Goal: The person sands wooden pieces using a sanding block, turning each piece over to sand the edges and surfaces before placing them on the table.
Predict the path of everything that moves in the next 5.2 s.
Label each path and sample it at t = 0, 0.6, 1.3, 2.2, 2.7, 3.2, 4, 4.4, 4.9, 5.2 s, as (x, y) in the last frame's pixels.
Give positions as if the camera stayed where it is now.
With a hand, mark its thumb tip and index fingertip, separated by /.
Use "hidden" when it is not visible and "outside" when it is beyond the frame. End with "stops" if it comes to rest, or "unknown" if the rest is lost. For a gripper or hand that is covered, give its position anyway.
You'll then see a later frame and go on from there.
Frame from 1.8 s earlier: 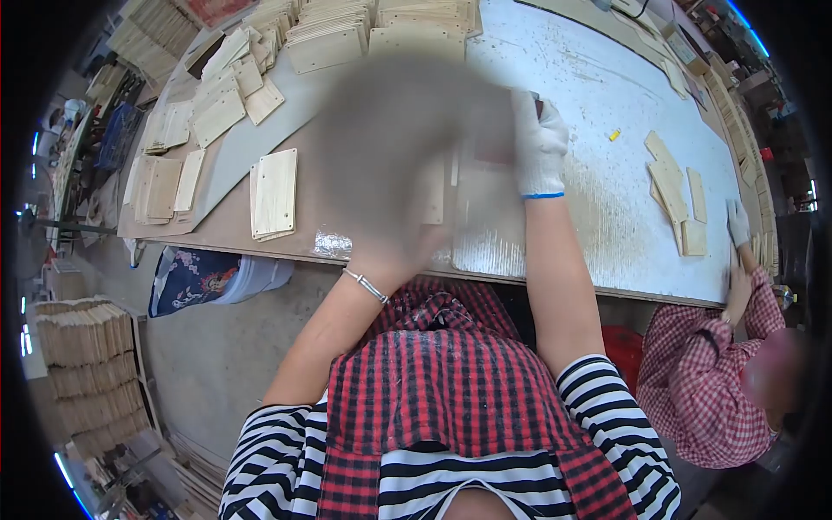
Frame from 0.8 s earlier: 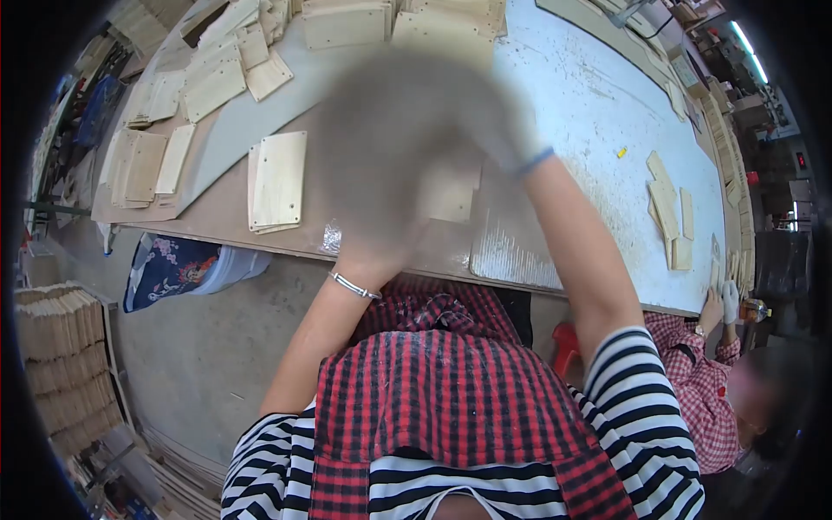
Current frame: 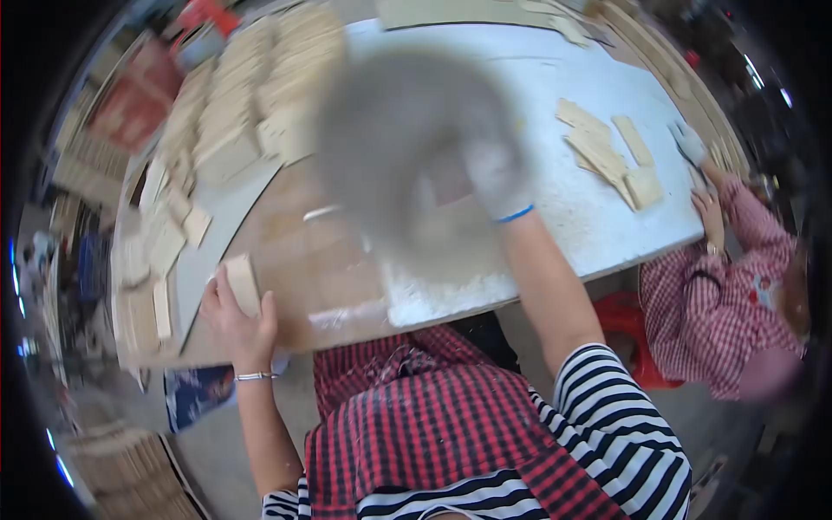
dark red sanding block: (454, 169) (555, 151) (459, 156) (343, 279) (383, 180) (395, 183) (357, 273) (339, 189) (526, 171) (585, 166)
thin drilled wooden panel: (582, 120) (586, 127) (342, 250) (311, 277) (324, 268) (345, 256) (332, 264) (327, 257) (238, 287) (238, 287)
thin drilled wooden panel: (597, 153) (597, 153) (597, 153) (597, 153) (597, 153) (597, 153) (597, 153) (597, 153) (597, 153) (580, 144)
left hand: (272, 295)/(230, 266) (566, 122)/(575, 103) (356, 291)/(325, 267) (290, 298)/(273, 274) (333, 289)/(310, 268) (341, 284)/(325, 263) (301, 297)/(286, 275) (321, 280)/(290, 253) (432, 223)/(424, 175) (560, 144)/(566, 122)
right hand: (506, 137)/(489, 109) (598, 121)/(572, 104) (483, 119)/(465, 117) (312, 246)/(315, 230) (379, 142)/(382, 147) (396, 144)/(399, 154) (338, 228)/(314, 206) (321, 161)/(336, 151) (549, 140)/(548, 110) (622, 133)/(584, 111)

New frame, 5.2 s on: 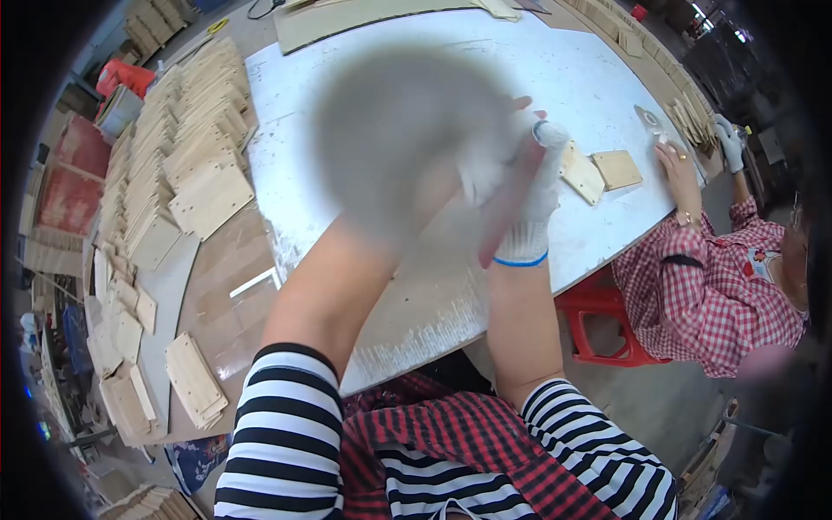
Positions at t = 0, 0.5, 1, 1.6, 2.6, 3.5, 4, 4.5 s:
dark red sanding block: (512, 195) (499, 181) (340, 257) (262, 318) (306, 290) (282, 334) (273, 300) (271, 327)
thin drilled wooden panel: (520, 136) (258, 259) (272, 317) (272, 338) (272, 329) (252, 347) (280, 325) (279, 324)
left hand: (492, 145)/(496, 115) (290, 254)/(275, 219) (288, 352)/(256, 329) (275, 374)/(234, 351) (273, 375)/(257, 361) (235, 386)/(205, 363) (284, 369)/(243, 350) (286, 368)/(241, 351)
right hand: (563, 133)/(500, 113) (535, 125)/(486, 159) (333, 195)/(325, 220) (225, 307)/(232, 296) (279, 254)/(293, 243) (266, 324)/(248, 297) (243, 292)/(226, 258) (238, 313)/(219, 283)

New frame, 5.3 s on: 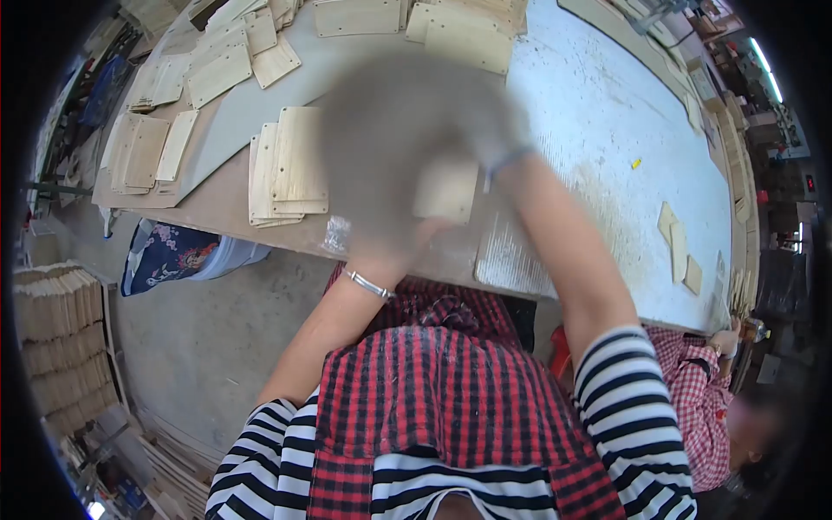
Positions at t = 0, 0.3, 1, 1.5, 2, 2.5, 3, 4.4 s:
dark red sanding block: (468, 123) (506, 137) (607, 182) (719, 282) (699, 273) (624, 230) (490, 112) (542, 157)
thin drilled wooden panel: (445, 179) (463, 183) (311, 143) (302, 149) stops
thin drilled wooden panel: (677, 252) (677, 252) (677, 252) (683, 239) (526, 137) (455, 183) stops
left hand: (442, 219)/(412, 166) (492, 225)/(464, 153) (393, 167)/(363, 107) (673, 231)/(685, 218) (560, 181)/(576, 139) (470, 225)/(460, 177) (438, 217)/(425, 167) (442, 223)/(434, 192)
right hand: (460, 109)/(460, 94) (511, 96)/(520, 94) (636, 159)/(633, 146) (740, 274)/(725, 265) (726, 254)/(707, 254) (674, 196)/(644, 193) (482, 107)/(485, 85) (559, 120)/(558, 124)

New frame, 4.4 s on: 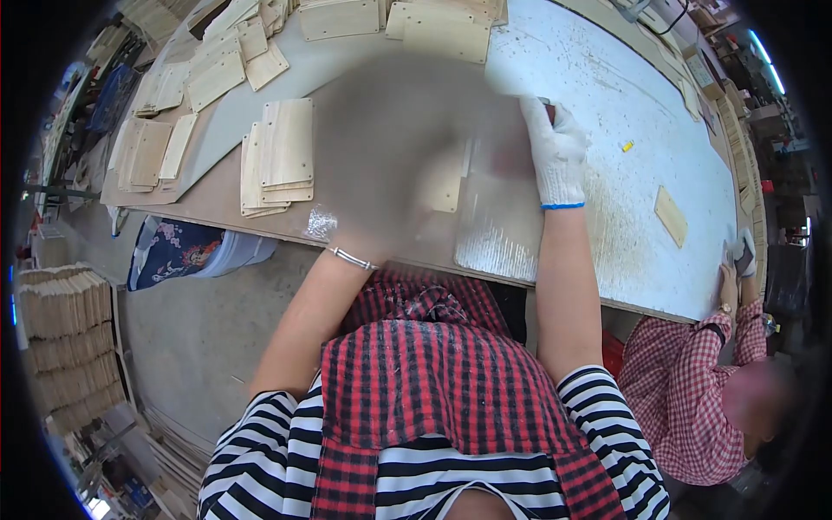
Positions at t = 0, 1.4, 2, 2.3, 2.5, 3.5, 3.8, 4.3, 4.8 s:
dark red sanding block: (517, 138) (604, 162) (686, 265) (651, 232) (623, 209) (452, 101) (511, 116) (519, 129) (487, 145)
thin drilled wooden panel: (432, 172) (288, 141) (284, 149) stops
thin drilled wooden panel: (671, 216) (671, 216) (673, 217) (440, 173) (443, 172) (429, 167) (429, 171) (437, 168) (424, 169)
left hand: (417, 205)/(408, 175) (365, 163)/(348, 101) (663, 217)/(667, 207) (466, 179)/(457, 143) (464, 181)/(443, 135) (409, 193)/(394, 164) (436, 199)/(415, 163) (419, 199)/(409, 181) (408, 195)/(401, 185)
right hand: (530, 99)/(533, 104) (639, 143)/(625, 135) (726, 257)/(699, 253) (701, 218)/(668, 217) (676, 180)/(641, 175) (432, 85)/(448, 83) (535, 84)/(530, 86) (544, 95)/(536, 102) (487, 108)/(500, 103)

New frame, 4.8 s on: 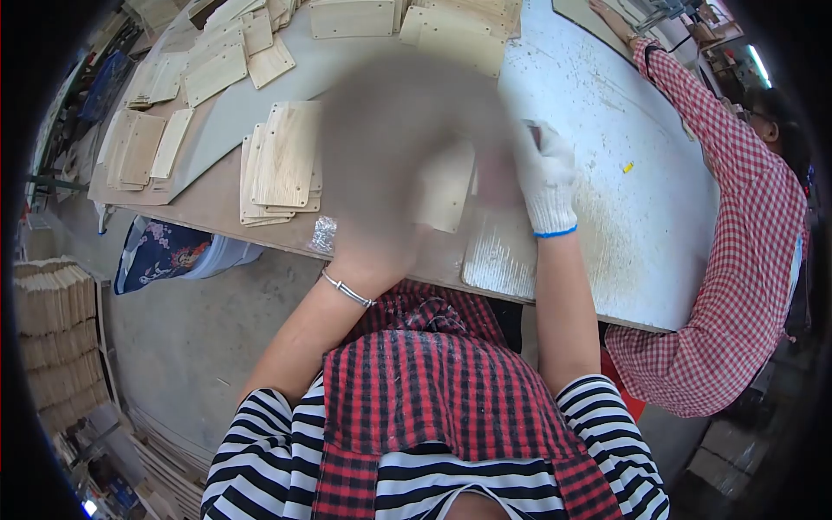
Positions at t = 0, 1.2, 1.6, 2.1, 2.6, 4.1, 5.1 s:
dark red sanding block: (501, 164) (454, 160) (497, 122) (438, 190) (456, 139) (526, 145) (659, 192)
thin drilled wooden panel: (438, 186) (433, 186) (437, 180) (414, 178) (426, 166) (302, 111) (295, 143)
left hand: (420, 212)/(413, 201) (420, 227)/(409, 180) (423, 226)/(407, 179) (397, 200)/(392, 177) (429, 203)/(408, 152) (342, 141)/(309, 85) (636, 139)/(643, 134)
right hand: (505, 127)/(515, 122) (444, 128)/(448, 124) (474, 102)/(486, 100) (431, 144)/(430, 113) (449, 108)/(454, 84) (546, 123)/(546, 120) (688, 172)/(672, 160)

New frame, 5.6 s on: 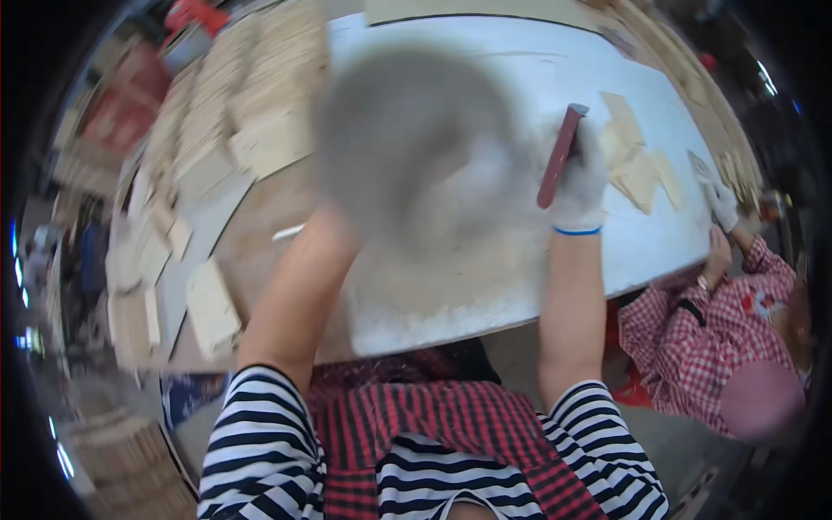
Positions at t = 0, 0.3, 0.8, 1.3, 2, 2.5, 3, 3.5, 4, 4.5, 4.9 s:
dark red sanding block: (560, 156) (451, 196) (353, 279) (311, 290) (336, 220) (337, 225) (331, 231) (305, 224) (308, 214) (443, 236) (570, 261)
thin drilled wooden panel: hidden (314, 275) (301, 299) (288, 301) (319, 289) (307, 304) (310, 290) (308, 290) (299, 302) (243, 319) (243, 319)
left hand: (436, 152)/(432, 118) (325, 281)/(306, 261) (307, 308)/(293, 291) (302, 316)/(278, 293) (339, 307)/(303, 281) (300, 339)/(299, 333) (326, 315)/(296, 296) (311, 316)/(285, 294) (315, 311)/(306, 288) (357, 296)/(335, 262) (560, 261)/(559, 228)
right hand: (588, 123)/(562, 124) (470, 153)/(453, 145) (335, 257)/(339, 239) (284, 270)/(284, 255) (331, 195)/(335, 189) (335, 195)/(334, 191) (324, 202)/(328, 197) (300, 222)/(300, 201) (303, 210)/(303, 189) (490, 225)/(495, 185) (623, 259)/(616, 222)

